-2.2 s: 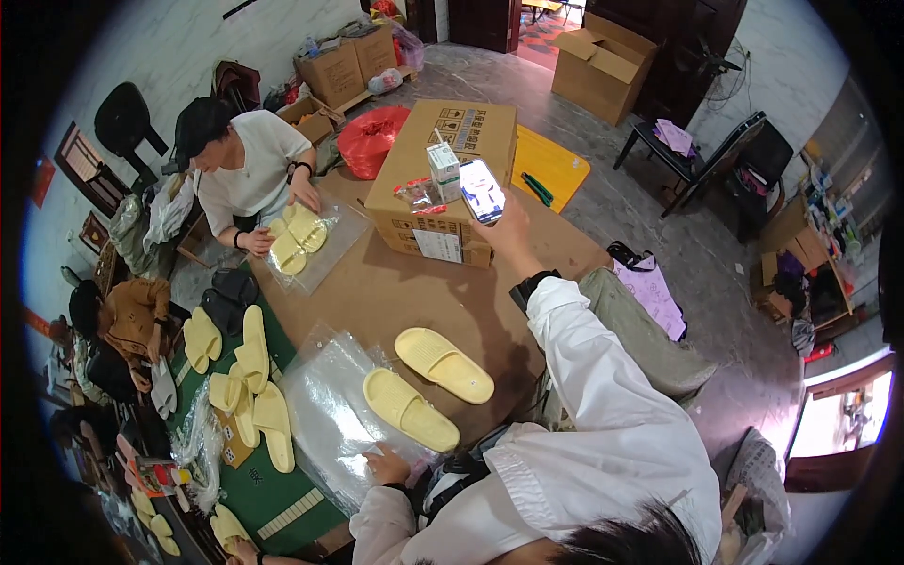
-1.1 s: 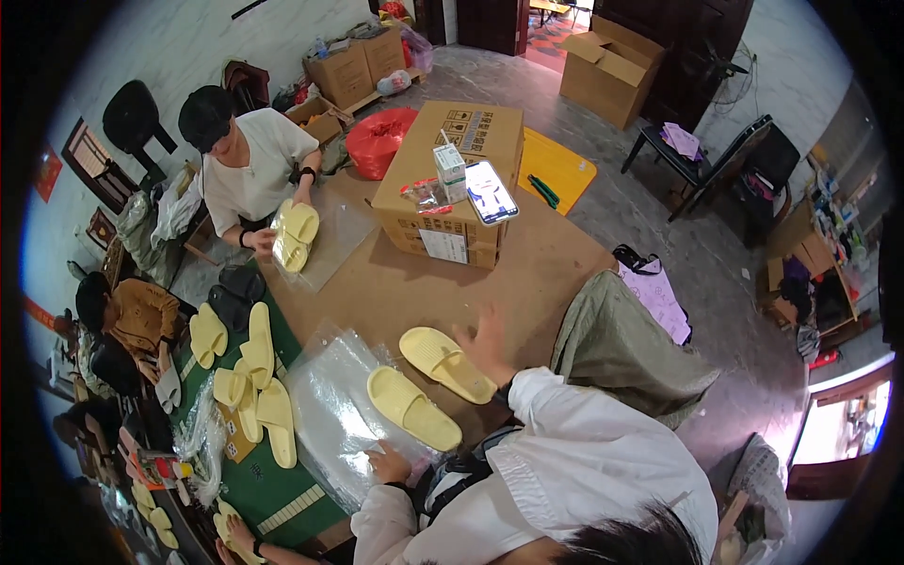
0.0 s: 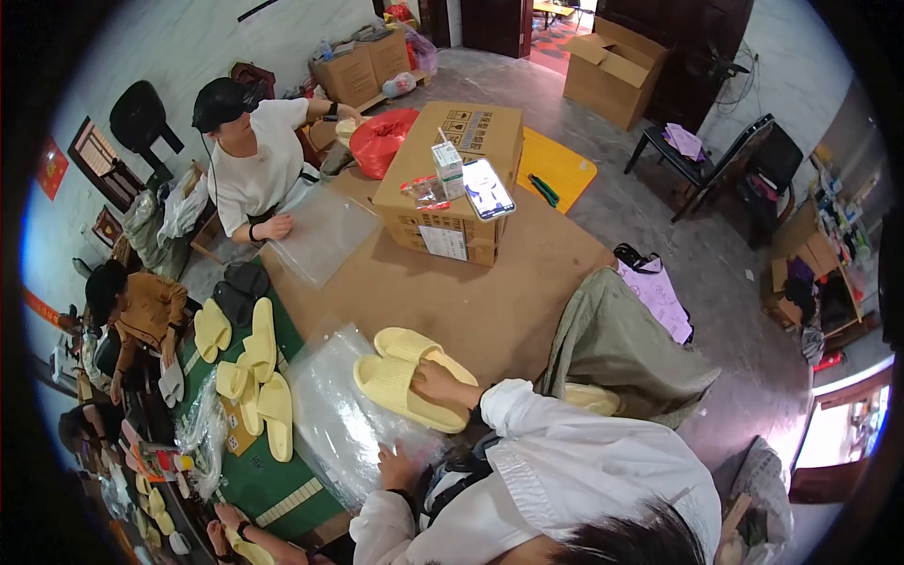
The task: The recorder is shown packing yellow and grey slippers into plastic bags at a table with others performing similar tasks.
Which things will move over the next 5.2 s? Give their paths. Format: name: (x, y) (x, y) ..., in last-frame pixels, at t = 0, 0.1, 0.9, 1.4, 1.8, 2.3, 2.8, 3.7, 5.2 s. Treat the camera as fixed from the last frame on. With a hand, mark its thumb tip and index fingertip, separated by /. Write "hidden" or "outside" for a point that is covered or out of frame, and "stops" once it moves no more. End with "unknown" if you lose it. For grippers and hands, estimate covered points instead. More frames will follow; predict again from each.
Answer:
yellow slipper: (421, 355) (416, 353) (411, 376) (417, 373) (427, 368) (412, 414) (407, 416) (460, 369) (431, 344)
yellow slipper: (407, 394) (405, 393) (425, 408) (433, 406) (441, 402) (444, 442) (439, 441) (446, 413) (417, 391)
clear plastic bag: hidden hidden (350, 410) (355, 407) (360, 399) (357, 395) (363, 391) (380, 382) (430, 374)
left hand: (416, 459)/(395, 439) (418, 456)/(392, 435) (402, 446)/(399, 442) (418, 435)/(413, 436) (426, 436)/(417, 425) (411, 431)/(406, 422) (379, 421)/(366, 410) (389, 407)/(382, 395) (426, 396)/(426, 381)
right hand: (415, 386)/(416, 377) (412, 379)/(411, 374) (433, 392)/(424, 395) (441, 395)/(432, 394) (449, 389)/(441, 388) (446, 432)/(434, 432) (442, 430)/(430, 431) (448, 400)/(452, 397) (420, 371)/(412, 352)

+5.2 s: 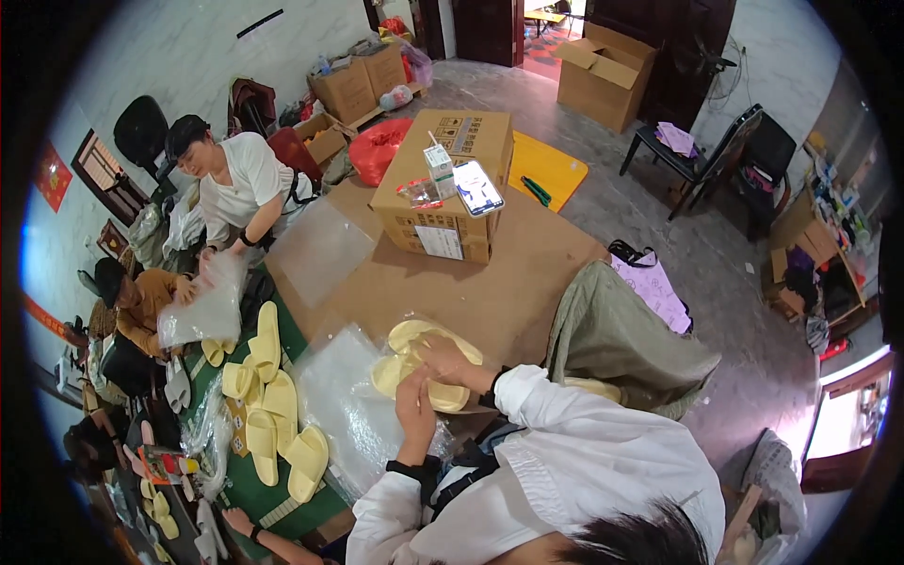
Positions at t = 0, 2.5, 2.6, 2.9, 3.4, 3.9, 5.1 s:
yellow slipper: (432, 340) (457, 303) stops
yellow slipper: (418, 386) (433, 332) stops
yellow slipper: (305, 463) (345, 391) (344, 392) (364, 385) (412, 369) (411, 367) (392, 462)
yellow slipper: (263, 445) hidden hidden hidden (384, 404) (380, 404) (430, 478)
clear plastic bag: (431, 367) (454, 331) stops
left hand: (425, 384)/(425, 370) (334, 420)/(321, 416) (336, 419)/(323, 416) (366, 412)/(373, 401) (379, 423)/(378, 413) (410, 472)/(399, 460) (392, 442)/(399, 433)
right hand: (421, 364)/(413, 346) (370, 402)/(365, 373) (371, 403)/(364, 375) (381, 397)/(379, 366) (426, 381)/(430, 355) (405, 415)/(393, 400) (449, 457)/(437, 458)

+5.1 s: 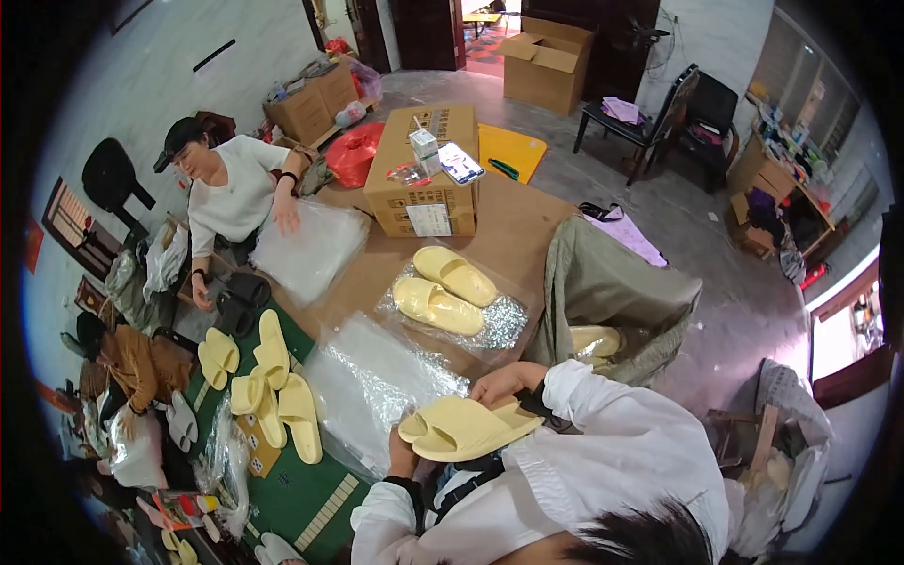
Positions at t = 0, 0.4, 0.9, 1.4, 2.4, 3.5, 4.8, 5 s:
yellow slipper: (435, 420) (454, 400) (471, 363) (465, 356) (453, 368) (447, 372) (445, 304) (446, 303)
yellow slipper: (473, 431) (464, 436) (481, 402) (498, 380) (485, 392) (445, 420) (428, 335) (429, 335)
clear plastic bag: (381, 391) (379, 393) (370, 400) (381, 402) (381, 398) (393, 389) (430, 312) (431, 312)
left hand: (418, 423)/(423, 414) (404, 431)/(402, 419) (419, 423)/(416, 421) (437, 433)/(424, 422) (381, 413)/(383, 412) (388, 432)/(384, 412) (457, 368)/(457, 359) (455, 369)/(454, 361)
right hand: (483, 415)/(470, 421) (466, 417)/(465, 418) (475, 386)/(481, 385) (492, 355)/(487, 358) (484, 372)/(478, 372) (445, 418)/(442, 411) (467, 189)/(473, 169) (452, 187)/(462, 164)

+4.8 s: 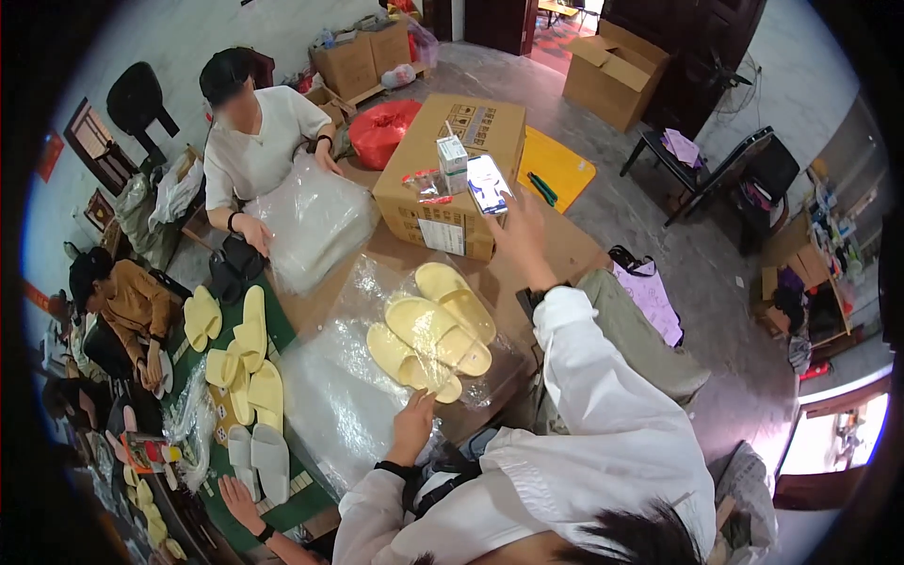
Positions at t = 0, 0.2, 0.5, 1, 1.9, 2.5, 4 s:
yellow slipper: (436, 336) (438, 336) (438, 336) (437, 334) (431, 339) (376, 341) (410, 300)
yellow slipper: (411, 363) (413, 363) (413, 364) (414, 364) (404, 364) (347, 356) (387, 334)
clear plastic bag: (420, 339) (421, 339) (421, 340) (414, 339) (413, 351) (363, 354) (410, 336)
left hand: (433, 405)/(435, 395) (430, 406)/(431, 396) (429, 410)/(432, 401) (430, 406)/(402, 388) (396, 399)/(395, 400) (276, 357)/(286, 367) (406, 398)/(407, 404)
right hand: (493, 217)/(507, 195) (477, 207)/(496, 182) (476, 211)/(496, 185) (475, 317)/(505, 294) (458, 339)/(463, 334) (402, 297)/(404, 303) (475, 203)/(492, 162)

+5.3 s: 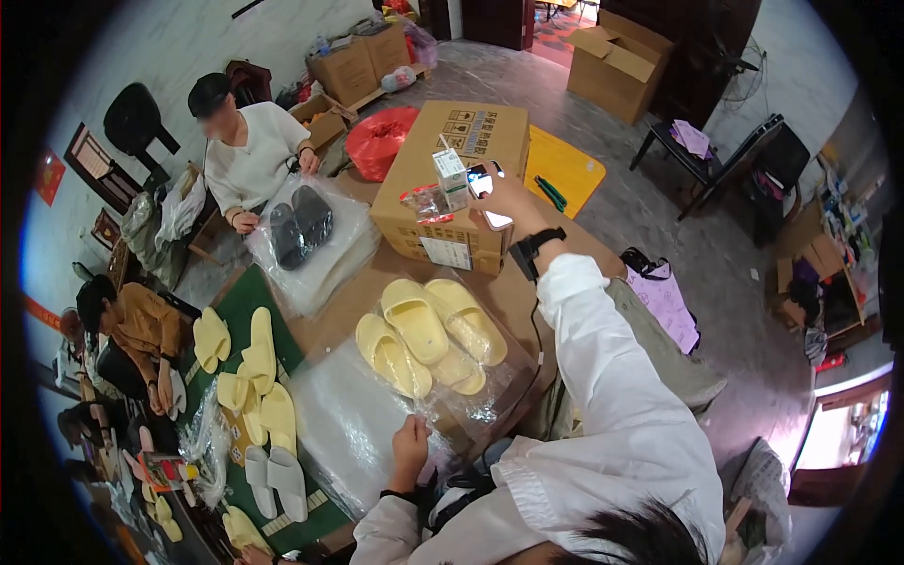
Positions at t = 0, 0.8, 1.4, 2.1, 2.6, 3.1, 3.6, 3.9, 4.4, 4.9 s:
yellow slipper: (466, 321) (466, 321) (466, 321) (466, 321) (466, 321) (466, 321) (490, 373) (549, 374) hidden hidden
yellow slipper: (455, 366) (455, 366) (455, 366) hidden hidden hidden (414, 401) (468, 429) hidden hidden
yellow slipper: (415, 321) (415, 321) (411, 321) (458, 317) (458, 315) (447, 335) (465, 368) (512, 367) (683, 405) (655, 471)
yellow slipper: (393, 356) (393, 356) (390, 358) (431, 353) (429, 351) (418, 370) (432, 405) (455, 407) (614, 428) (606, 486)
clear plastic bag: (473, 353) (473, 353) (473, 353) hidden hidden hidden (465, 432) (504, 451) hidden hidden
clear plastic bag: (420, 356) (420, 355) (414, 355) (448, 350) (446, 349) (442, 365) (457, 390) (497, 386) (644, 423) (634, 474)
left hand: (421, 419)/(424, 425) (421, 420)/(422, 426) (432, 412)/(424, 413) (456, 436)/(452, 427) (454, 431)/(454, 431) (451, 444)/(452, 439) (468, 469)/(472, 460) (495, 488)/(502, 477) (556, 490)/(570, 478) (588, 443)/(594, 434)
right hand: (471, 203)/(482, 163) (489, 227)/(508, 187) (477, 352)/(475, 319) (504, 349)/(530, 327) (488, 365)/(496, 352) (477, 389)/(475, 382) (497, 416)/(494, 404) (556, 436)/(562, 422) (672, 468)/(675, 448) (656, 520)/(661, 508)

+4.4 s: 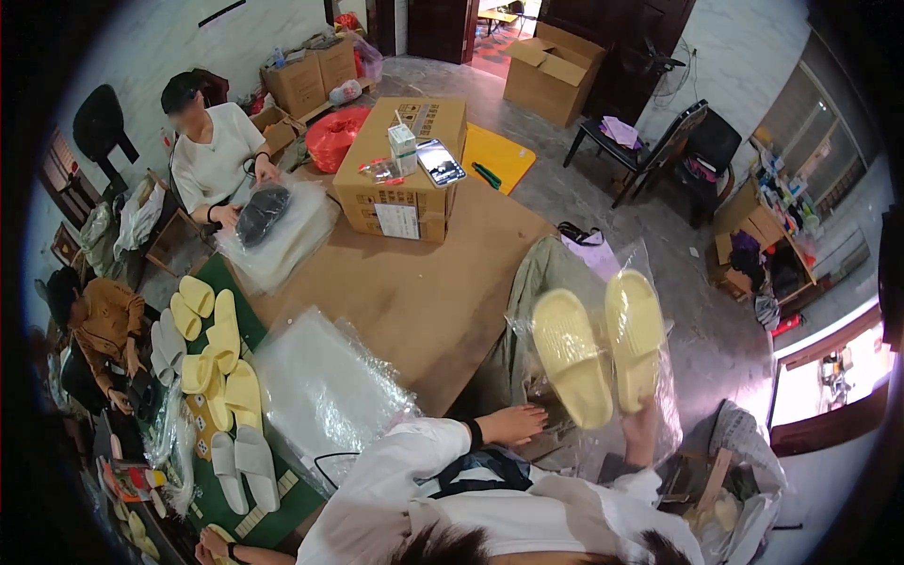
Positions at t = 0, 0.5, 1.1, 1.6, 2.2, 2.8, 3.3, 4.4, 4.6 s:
yellow slipper: (634, 336) (623, 414) (621, 389) (608, 369) (601, 357) (590, 367) (585, 380) (605, 359) (610, 372)
yellow slipper: (571, 357) (577, 429) (579, 399) (565, 373) (555, 356) (552, 370) (539, 374) (559, 361) (567, 387)
clear plastic bag: (600, 360) (603, 421) (603, 408) (580, 377) (573, 358) (563, 365) (560, 376) (580, 367) (587, 388)
left hand: (527, 442)/(539, 428) (551, 401)/(555, 393) (510, 426)/(510, 426) (503, 425)/(505, 425) (500, 424)/(501, 425) (506, 427)/(515, 433) (503, 426)/(512, 431) (514, 428)/(527, 429) (511, 431)/(507, 431)
right hand: (638, 399)/(637, 382) (637, 463)/(639, 450) (630, 427)/(626, 422) (608, 390)/(608, 382) (605, 374)/(604, 366) (581, 361)/(582, 361) (550, 358)/(560, 362) (626, 384)/(617, 377) (637, 399)/(632, 391)

